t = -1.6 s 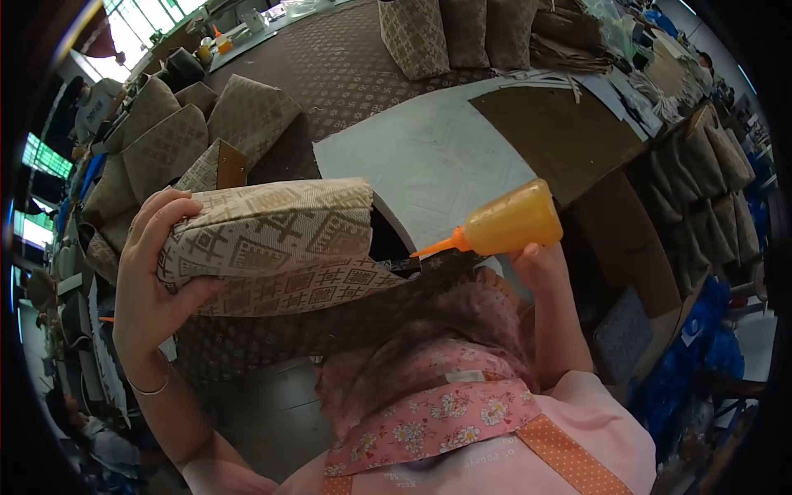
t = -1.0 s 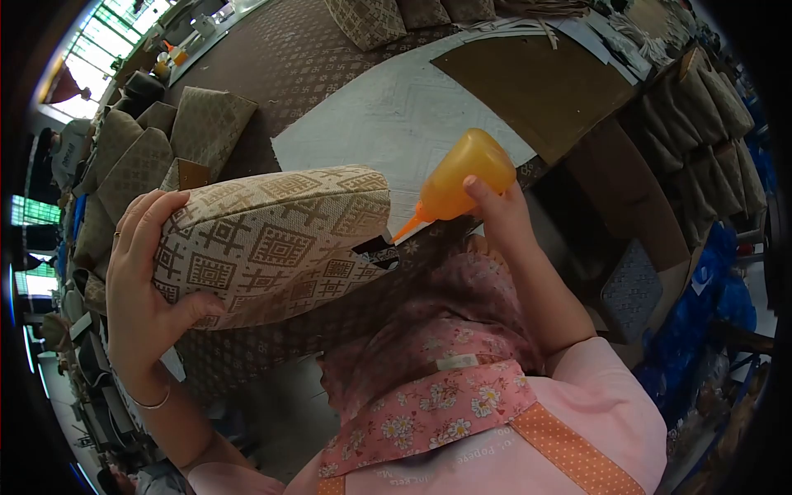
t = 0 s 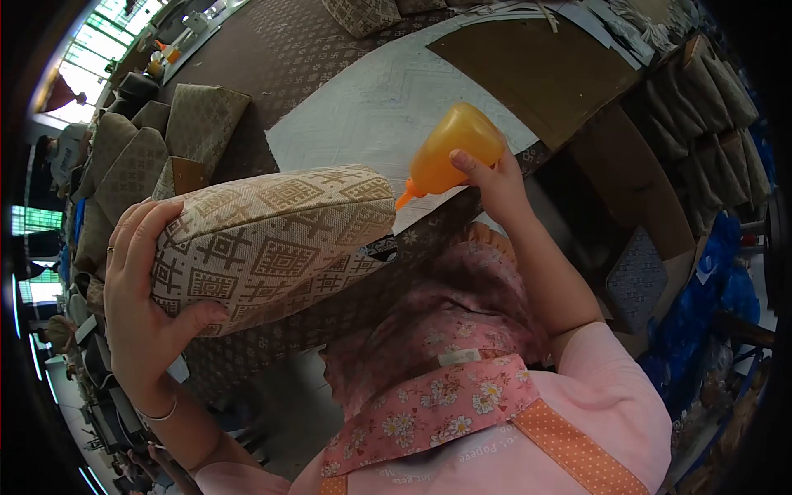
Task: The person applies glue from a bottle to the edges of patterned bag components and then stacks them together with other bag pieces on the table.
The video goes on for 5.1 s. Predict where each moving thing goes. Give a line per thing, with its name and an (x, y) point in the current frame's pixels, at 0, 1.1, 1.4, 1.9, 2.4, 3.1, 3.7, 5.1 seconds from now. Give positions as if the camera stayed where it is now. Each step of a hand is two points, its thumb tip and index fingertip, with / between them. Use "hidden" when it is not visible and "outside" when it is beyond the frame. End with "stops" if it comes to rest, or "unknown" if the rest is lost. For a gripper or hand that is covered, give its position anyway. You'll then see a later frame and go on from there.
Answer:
orange-nozzle glue bottle: (453, 151) (494, 170) (498, 162) (486, 165) (452, 199) (451, 211) (456, 262) (480, 225)
beige patterned bag shell: (272, 246) (310, 255) stops
left hand: (234, 318)/(169, 206) (280, 334)/(252, 349) (294, 339)/(269, 353) stops
right hand: (451, 153)/(464, 124) (504, 177)/(509, 151) (506, 175)/(525, 147) (497, 167)/(503, 151) (464, 191)/(460, 178) (457, 212)/(461, 188) (466, 281)/(470, 219) (503, 223)/(484, 209)

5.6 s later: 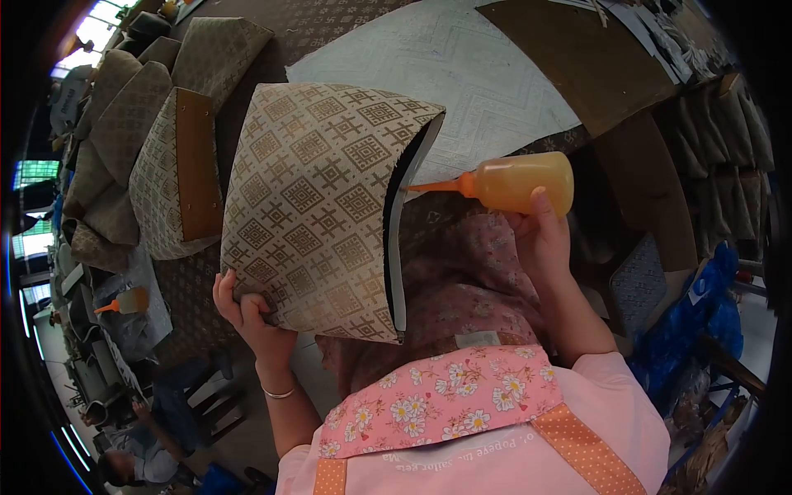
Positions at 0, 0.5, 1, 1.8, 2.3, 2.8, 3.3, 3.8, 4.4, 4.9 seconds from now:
orange-nozzle glue bottle: (519, 183) (519, 190) (511, 195) (471, 118) (463, 154) (490, 164) (520, 126) (481, 144) (465, 215) (468, 182)
beige patterned bag shell: (317, 209) (332, 200) (321, 198) (232, 208) (240, 206) (233, 217) (298, 203) stops
left hand: (292, 292)/(261, 311) (250, 198)/(241, 164) (246, 99)/(256, 74) (116, 258)/(122, 159) (118, 247)/(128, 157) (153, 282)/(116, 291) (256, 289)/(235, 311) (261, 287)/(238, 312) stops
right hand: (539, 191)/(522, 172) (538, 203)/(527, 170) (536, 207)/(528, 164) (468, 132)/(494, 96) (475, 155)/(484, 129) (521, 176)/(506, 146) (538, 132)/(546, 116) (496, 140)/(498, 127) (483, 209)/(467, 185) (481, 211)/(499, 146)

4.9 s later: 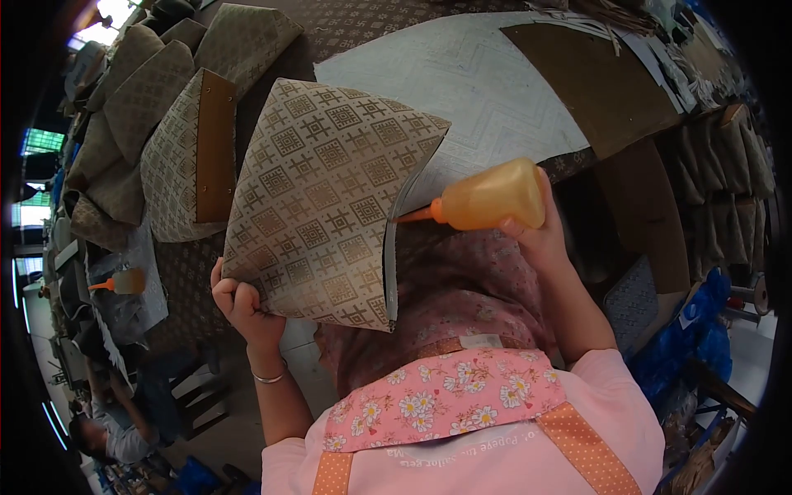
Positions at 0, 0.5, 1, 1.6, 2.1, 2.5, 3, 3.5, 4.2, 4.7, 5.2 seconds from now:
orange-nozzle glue bottle: (488, 198) (575, 94) (565, 94) (564, 95) (562, 106) (543, 165) (490, 169) (473, 141) (471, 188) (532, 171) (544, 146)
beige patterned bag shell: (322, 203) (288, 137) outside outside stops
beige patterned bag shell: (189, 157) (189, 157) (189, 157) (189, 157) (147, 171) (184, 224) (260, 227) (266, 227) (259, 235) (324, 202) (331, 200)
left hand: (279, 280)/(254, 304) (258, 263)/(244, 275) outside (179, 238)/(222, 223) (132, 229)/(133, 222) (64, 261)/(61, 246) (183, 256)/(146, 167) (195, 267)/(151, 177) (183, 274)/(139, 199) (281, 288)/(245, 300) (305, 285)/(272, 300)
right hand: (498, 226)/(518, 167) (600, 107)/(562, 85) (596, 102)/(558, 82) (593, 102)/(557, 79) (595, 118)/(560, 95) (583, 174)/(535, 142) (511, 168)/(507, 134) (482, 140)/(486, 105) (484, 184)/(480, 148) (561, 181)/(553, 152) (555, 161)/(577, 138)

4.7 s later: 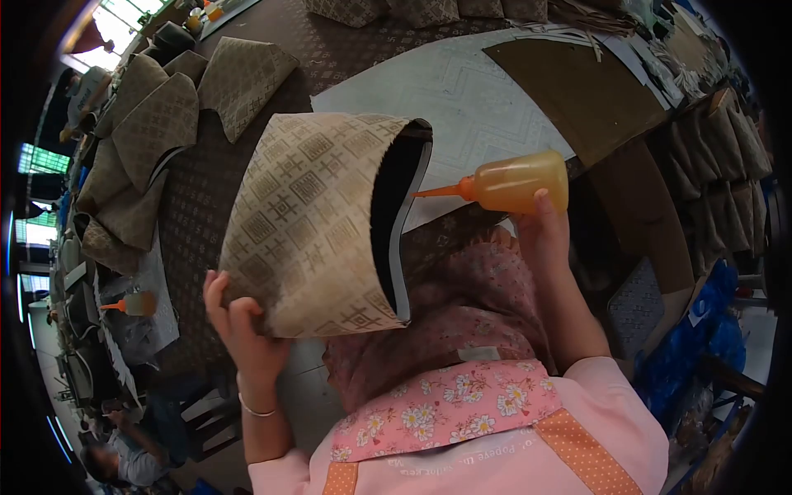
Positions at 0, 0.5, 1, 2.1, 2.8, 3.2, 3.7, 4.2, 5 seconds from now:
orange-nozzle glue bottle: (515, 184) (526, 160) (490, 169) (495, 252) (512, 203) (513, 149) (511, 145) (508, 185) (520, 174)
beige patterned bag shell: (322, 225) (329, 223) (331, 224) (339, 226) (303, 172) (294, 192) (306, 196) (308, 209) (322, 232)
left hand: (285, 306)/(252, 316) (308, 304)/(278, 318) (310, 304)/(278, 318) (281, 145)/(289, 134) (153, 257)/(139, 115) (170, 274)/(151, 146) (175, 278)/(164, 152) (191, 289)/(161, 184) (291, 308)/(256, 320)
right hand: (542, 191)/(535, 165) (536, 173)/(558, 148) (509, 160)/(507, 149) (507, 259)/(503, 216) (529, 211)/(528, 176) (509, 164)/(534, 126) (508, 154)/(520, 114) (523, 181)/(520, 158) (530, 183)/(547, 162)

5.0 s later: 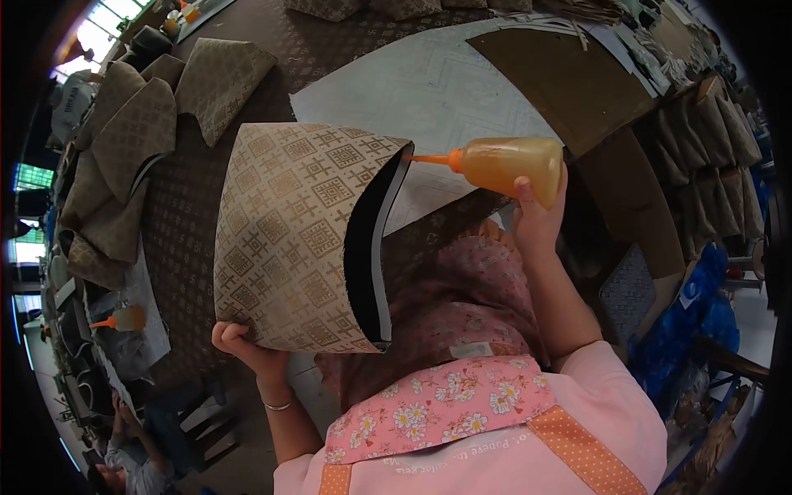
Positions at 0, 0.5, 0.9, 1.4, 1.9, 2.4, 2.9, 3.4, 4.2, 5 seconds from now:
orange-nozzle glue bottle: (507, 166) (472, 175) (460, 227) (516, 143) (506, 99) (513, 97) (500, 97) (497, 96) (515, 161) (431, 176)
beige patterned bag shell: (306, 235) (309, 236) (308, 236) (296, 222) (244, 196) (311, 38) (351, 29) stops
beige patterned bag shell: (222, 83) (222, 83) (222, 83) (222, 83) (222, 83) (222, 83) (222, 83) (200, 213) (142, 224) (227, 272)
left hand: (279, 314)/(245, 329) (283, 313)/(249, 329) (287, 313)/(252, 329) (300, 288)/(267, 289) (298, 284)/(276, 272) (341, 102)/(326, 99) (222, 124)/(219, 130) (156, 294)/(156, 287) (100, 328)/(91, 319) (173, 333)/(124, 257)
right hand: (519, 175)/(535, 153) (490, 166)/(491, 153) (479, 216)/(467, 193) (554, 135)/(506, 129) (543, 100)/(502, 90) (543, 94)/(499, 86) (537, 90)/(489, 86) (532, 90)/(487, 87) (556, 157)/(506, 139) (446, 177)/(442, 142)

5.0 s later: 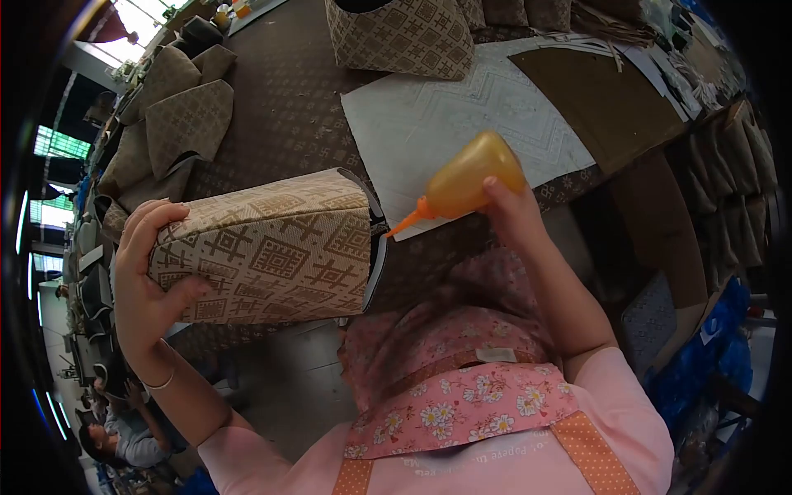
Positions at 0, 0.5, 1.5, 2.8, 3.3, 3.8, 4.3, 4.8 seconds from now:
orange-nozzle glue bottle: (470, 178) (443, 145) (495, 183) (546, 175) (532, 153) (497, 188) (494, 254) (505, 261)
beige patterned bag shell: (267, 250) (275, 238) (245, 256) (346, 236) stops
left hand: (212, 286)/(176, 210) (219, 262)/(188, 194) (181, 302)/(142, 297) (316, 317)/(289, 326) (318, 317)/(293, 328) (317, 316)/(293, 326) (315, 316)/(292, 328) (272, 165)/(284, 151)
right hand: (483, 178)/(482, 149) (441, 141)/(455, 120) (521, 179)/(494, 168) (565, 182)/(562, 158) (550, 153)/(556, 138) (515, 177)/(510, 165) (514, 244)/(498, 222) (524, 264)/(510, 232)

